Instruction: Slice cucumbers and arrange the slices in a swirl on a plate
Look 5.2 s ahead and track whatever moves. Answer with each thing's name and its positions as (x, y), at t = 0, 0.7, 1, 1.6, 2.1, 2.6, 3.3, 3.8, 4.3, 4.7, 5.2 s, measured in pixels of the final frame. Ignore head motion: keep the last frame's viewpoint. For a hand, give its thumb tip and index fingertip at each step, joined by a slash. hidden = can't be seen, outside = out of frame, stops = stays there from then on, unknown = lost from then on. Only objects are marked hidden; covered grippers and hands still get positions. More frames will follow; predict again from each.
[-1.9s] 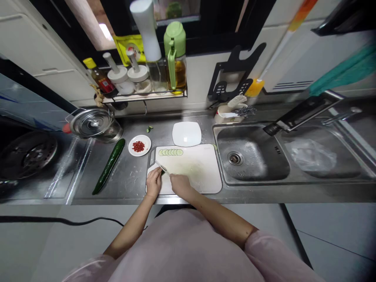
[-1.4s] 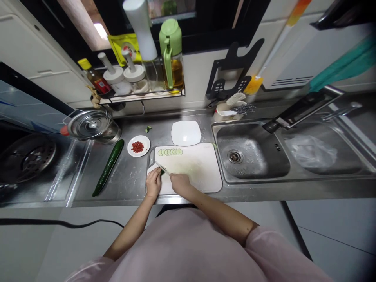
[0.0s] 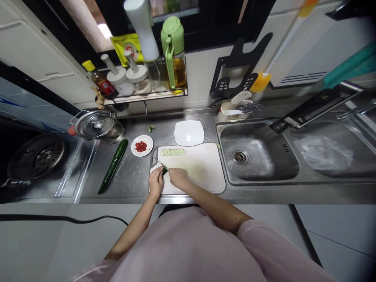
kitchen knife: (164, 165) (181, 170) (187, 170) (191, 171) (192, 167) (194, 171) (199, 180) (204, 180) (205, 170) (194, 175) (190, 178)
short cucumber piece: (164, 170) (164, 170) (162, 171) (153, 156) (153, 155) (151, 160) stops
cucumber slice: hidden hidden hidden hidden hidden (191, 164) (191, 173) (180, 167) stops
left hand: (160, 172)/(164, 168) (159, 172)/(163, 166) (163, 172)/(163, 167) (155, 157)/(151, 153) (157, 155)/(151, 150) (166, 160)/(164, 155) (189, 172)/(189, 172) (176, 166)/(176, 166) (171, 176)/(172, 175) (171, 172)/(171, 170) (175, 166)/(174, 166)
right hand: (172, 174)/(170, 173) (191, 178)/(190, 178) (197, 180)/(196, 178) (201, 182)/(200, 179) (202, 177)/(202, 173) (205, 178)/(204, 167) (206, 185)/(205, 175) (217, 189)/(215, 180) (210, 180)/(211, 183) (203, 186)/(204, 183) (201, 187)/(200, 185)

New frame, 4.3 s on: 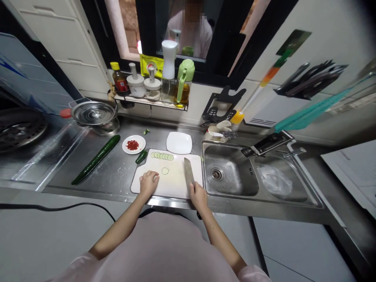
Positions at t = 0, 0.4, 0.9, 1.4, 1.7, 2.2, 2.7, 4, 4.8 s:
kitchen knife: (189, 175) (178, 178) (174, 180) (173, 178) (173, 177) (173, 177) (178, 183) (189, 178) (190, 180)
cucumber slice: (165, 171) (165, 171) (165, 171) (165, 171) (165, 171) (165, 171) (166, 171) hidden (148, 166)
left hand: (157, 176)/(158, 176) (158, 172)/(158, 171) (162, 168)/(161, 168) (162, 168)/(161, 168) (162, 168)/(161, 168) (162, 168)/(161, 168) (163, 169)/(162, 168) (165, 157)/(167, 154) (169, 157)/(171, 157)
right hand: (192, 184)/(192, 188) (185, 188)/(186, 187) (183, 190)/(182, 188) (184, 188)/(181, 186) (182, 188)/(180, 185) (183, 187)/(180, 184) (187, 193)/(185, 190) (195, 187)/(194, 186) (195, 189)/(194, 189)

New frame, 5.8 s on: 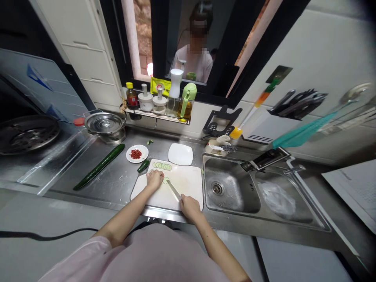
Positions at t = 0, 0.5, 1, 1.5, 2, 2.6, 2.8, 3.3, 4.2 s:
kitchen knife: (175, 191) (174, 190) (173, 189) (173, 189) (178, 195) (183, 192) (184, 191) (187, 191) (184, 185)
cucumber slice: (166, 180) (166, 180) (166, 180) (166, 180) (167, 180) (153, 175) stops
left hand: (162, 177)/(163, 178) (162, 177)/(163, 177) (163, 177)/(164, 177) (163, 177)/(164, 178) (164, 179)/(165, 178) (149, 174)/(151, 173) (149, 174)/(150, 173) (168, 169)/(169, 166) (167, 169)/(171, 168)
right hand: (183, 201)/(182, 200) (183, 201)/(180, 199) (182, 199)/(179, 197) (183, 199)/(179, 196) (187, 206)/(185, 204) (190, 202)/(189, 200) (191, 202)/(190, 199) (192, 202)/(191, 199) (190, 196)/(189, 195)

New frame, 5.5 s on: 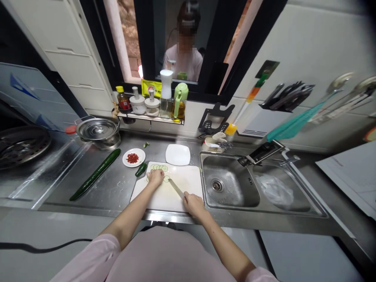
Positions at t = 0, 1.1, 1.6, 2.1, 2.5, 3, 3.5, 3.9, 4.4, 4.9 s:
kitchen knife: (177, 189) (173, 186) (173, 186) (172, 185) (172, 186) (177, 190) (186, 190) stops
cucumber slice: (166, 179) (166, 179) (166, 179) (166, 179) (166, 179) (167, 178) (165, 181) (151, 181) (149, 178) hidden
left hand: (163, 176)/(163, 175) (163, 176)/(163, 176) (163, 176)/(163, 176) (164, 176)/(163, 176) (163, 176)/(164, 176) (165, 177)/(165, 177) (162, 180)/(163, 179) (148, 181)/(149, 179) (149, 177)/(148, 174) (165, 169)/(165, 166)
right hand: (186, 198)/(185, 198) (182, 197)/(179, 195) (182, 197)/(179, 194) (182, 197)/(179, 195) (181, 197)/(179, 194) (185, 201)/(184, 200) (191, 197)/(192, 198) stops

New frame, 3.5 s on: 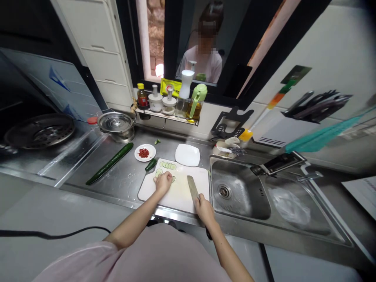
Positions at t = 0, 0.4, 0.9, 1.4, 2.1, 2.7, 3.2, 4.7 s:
kitchen knife: (193, 191) (192, 189) (192, 189) (192, 189) (190, 188) (183, 190) (180, 187) (179, 185)
cucumber slice: (173, 179) (159, 177) (158, 175) hidden hidden hidden hidden hidden
cucumber slice: (173, 167) (173, 167) (173, 167) (174, 167) (175, 179) stops
left hand: (170, 177)/(171, 177) (156, 176)/(157, 175) (158, 173)/(157, 170) (174, 167)/(174, 165) (174, 177)/(174, 175) stops
right hand: (198, 199)/(198, 199) (197, 198)/(197, 198) (198, 198)/(197, 197) (197, 199)/(196, 197) (196, 198)/(195, 197) (190, 200)/(188, 200) (189, 203)/(185, 198) (187, 198)/(183, 193)

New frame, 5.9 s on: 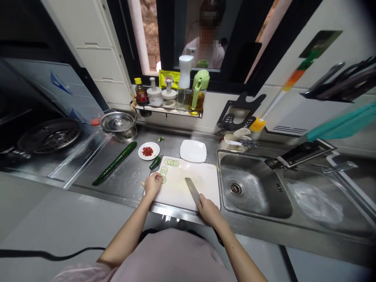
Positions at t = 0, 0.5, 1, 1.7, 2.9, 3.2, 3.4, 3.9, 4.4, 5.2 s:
kitchen knife: (193, 191) (193, 191) (192, 190) (193, 191) (189, 189) (187, 189) (188, 188) stops
cucumber slice: (176, 164) (176, 164) (176, 164) (177, 164) (181, 177) stops
left hand: (161, 177)/(161, 177) (159, 178)/(159, 177) (174, 166)/(174, 163) (176, 162)/(178, 162) (179, 176)/(177, 177) stops
right hand: (200, 202)/(199, 200) (199, 201)/(198, 200) (199, 202)/(198, 200) (199, 202)/(198, 200) (198, 202)/(196, 200) (196, 207)/(192, 201) (196, 204)/(192, 199) stops

